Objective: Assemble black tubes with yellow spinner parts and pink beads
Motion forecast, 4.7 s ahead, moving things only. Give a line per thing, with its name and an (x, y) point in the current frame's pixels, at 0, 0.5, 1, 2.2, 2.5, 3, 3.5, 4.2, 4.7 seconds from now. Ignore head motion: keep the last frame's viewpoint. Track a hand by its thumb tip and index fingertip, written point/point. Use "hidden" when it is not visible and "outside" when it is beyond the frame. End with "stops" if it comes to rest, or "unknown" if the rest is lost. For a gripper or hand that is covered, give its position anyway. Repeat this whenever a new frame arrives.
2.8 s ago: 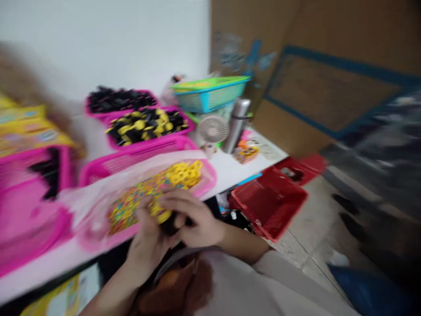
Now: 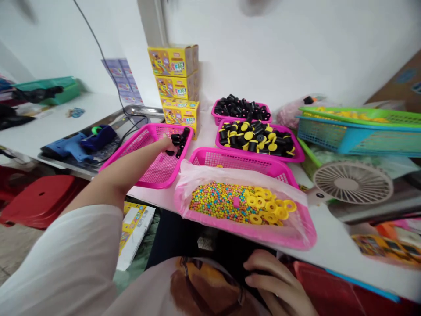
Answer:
black tube with pink center: hidden hidden hidden hidden (173, 151) (214, 186) stops
black tube with pink center: hidden hidden (165, 143) (162, 146) (160, 154) (202, 191) stops
small pink scoop: (236, 202) (238, 202) (239, 203) (238, 201) (237, 197) (230, 192) (220, 184) hidden hidden
right hand: (259, 282)/(246, 281) (241, 204)/(238, 207) (239, 208)/(240, 215) (239, 206)/(235, 206) (241, 200)/(236, 202) (228, 204)/(219, 199) (229, 182)/(214, 185) (238, 209)/(231, 211) (234, 207)/(218, 207)

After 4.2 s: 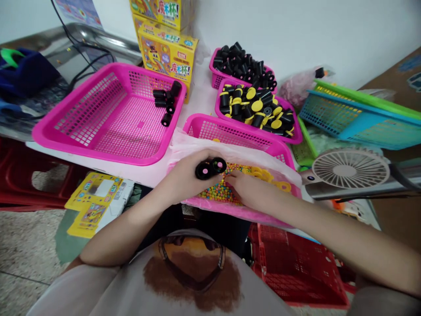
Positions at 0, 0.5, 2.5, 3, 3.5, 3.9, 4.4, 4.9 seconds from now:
black tube with pink center: (218, 166) (218, 166) (216, 164) (229, 177) (232, 192) (234, 193) (228, 195) (227, 194)
black tube with pink center: (204, 170) (204, 170) (202, 168) (212, 182) (220, 197) (220, 196) (213, 196) (210, 194)
yellow ring cap with tab: hidden hidden hidden (277, 178) (242, 191) (242, 189) (235, 193) (233, 189)
left hand: (222, 175)/(224, 165) (225, 176)/(222, 166) (221, 176)/(220, 163) (237, 193)/(234, 173) (243, 204)/(248, 183) (243, 204)/(233, 164) (244, 211)/(227, 161) (240, 208)/(224, 157)
right hand: (233, 187)/(224, 188) (228, 185)/(211, 185) unknown

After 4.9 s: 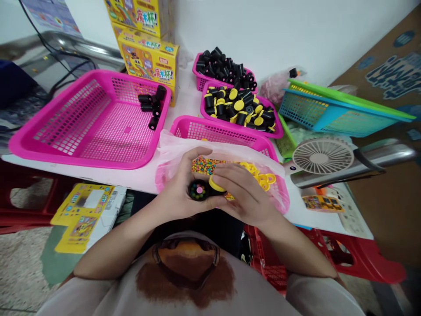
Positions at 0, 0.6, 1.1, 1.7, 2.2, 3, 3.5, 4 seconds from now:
black tube with pink center: (198, 190) (196, 188) (198, 189) (199, 181) (207, 176) (214, 194) (217, 221) (224, 217)
yellow ring cap with tab: hidden hidden hidden hidden hidden (221, 191) (219, 209) (230, 217)
left hand: (226, 200)/(209, 154) (226, 194)/(207, 152) (226, 196)/(211, 155) (219, 185)/(214, 170) (219, 182)/(210, 162) (232, 207)/(224, 199) (216, 189)/(229, 170) (232, 236)/(234, 215)
right hand: (216, 202)/(208, 179) (212, 190)/(217, 165) (216, 200)/(210, 176) (254, 123)/(255, 100) (237, 176)/(235, 179) (224, 192)/(219, 187) (220, 219)/(221, 206) (232, 226)/(228, 185)

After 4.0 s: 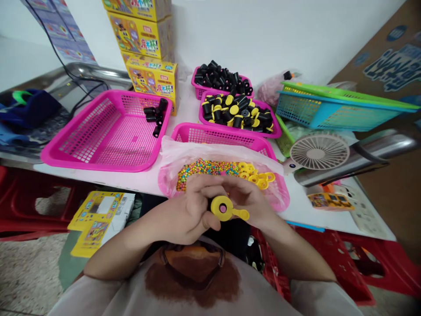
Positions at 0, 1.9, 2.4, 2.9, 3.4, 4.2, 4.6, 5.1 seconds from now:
black tube with pink center: hidden hidden (166, 153) (209, 231) (240, 205) (204, 175) (202, 173) (201, 170)
black tube with pink center: hidden hidden (158, 158) (204, 200) (218, 209) (192, 181) (193, 182) (190, 179)

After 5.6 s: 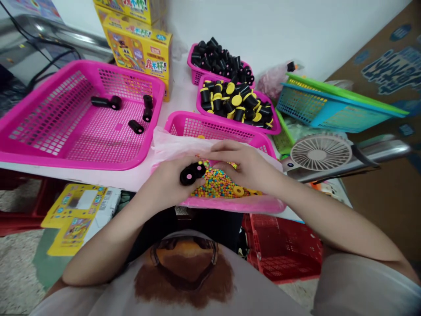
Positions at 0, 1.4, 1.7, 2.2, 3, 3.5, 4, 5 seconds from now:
black tube with pink center: (198, 169) (196, 169) (195, 169) (197, 164) (198, 164) (197, 164) (198, 169) (219, 183)
black tube with pink center: (187, 176) (188, 177) (187, 176) (186, 172) (190, 171) (188, 170) (187, 177) (207, 187)
yellow ring cap with tab: hidden hidden hidden hidden hidden hidden (245, 187) (225, 179)
small pink scoop: (210, 162) (203, 166) (204, 166) (202, 163) (200, 159) (210, 174) (219, 187) (219, 187)
left hand: (202, 179)/(207, 164) (202, 176)/(209, 162) (201, 177)/(208, 163) (202, 174)/(203, 158) (200, 172)/(206, 155) (201, 173)/(204, 161) (203, 178)/(206, 166) (233, 194)/(214, 153)
right hand: (217, 163)/(199, 163) (208, 166)/(192, 168) (216, 165)/(194, 170) (215, 187)/(199, 187) (209, 160)/(188, 161) (229, 165)/(207, 172) (240, 190)/(235, 187) (221, 208)/(221, 180)

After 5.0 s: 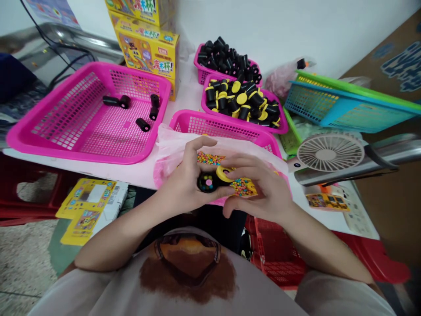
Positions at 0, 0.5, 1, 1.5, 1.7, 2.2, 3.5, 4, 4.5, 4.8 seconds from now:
black tube with pink center: (220, 178) (223, 182) (218, 181) (268, 108) hidden hidden hidden hidden hidden hidden
black tube with pink center: (207, 182) (211, 186) (206, 189) (190, 172) (191, 170) (200, 166) (212, 184) (203, 185) (214, 200) (213, 202)
yellow ring cap with tab: (225, 174) (225, 179) (223, 179) (268, 102) hidden hidden hidden hidden hidden hidden
yellow ring cap with tab: hidden hidden hidden hidden hidden hidden (238, 172) (208, 183) (216, 184) (213, 188)
left hand: (233, 190)/(216, 149) (232, 190)/(218, 152) (233, 190)/(221, 157) (217, 176)/(197, 134) (215, 176)/(195, 137) (210, 172)/(200, 159) (222, 201)/(208, 162) (217, 195)/(207, 151) (224, 172)/(220, 182) (215, 176)/(218, 157)
right hand: (221, 203)/(220, 174) (222, 200)/(218, 175) (228, 180)/(218, 172) (263, 106)/(258, 101) (294, 78)/(289, 68) (248, 176)/(246, 171) (243, 176)/(231, 158) (218, 191)/(204, 185) (206, 203)/(216, 184) (211, 210)/(215, 186)

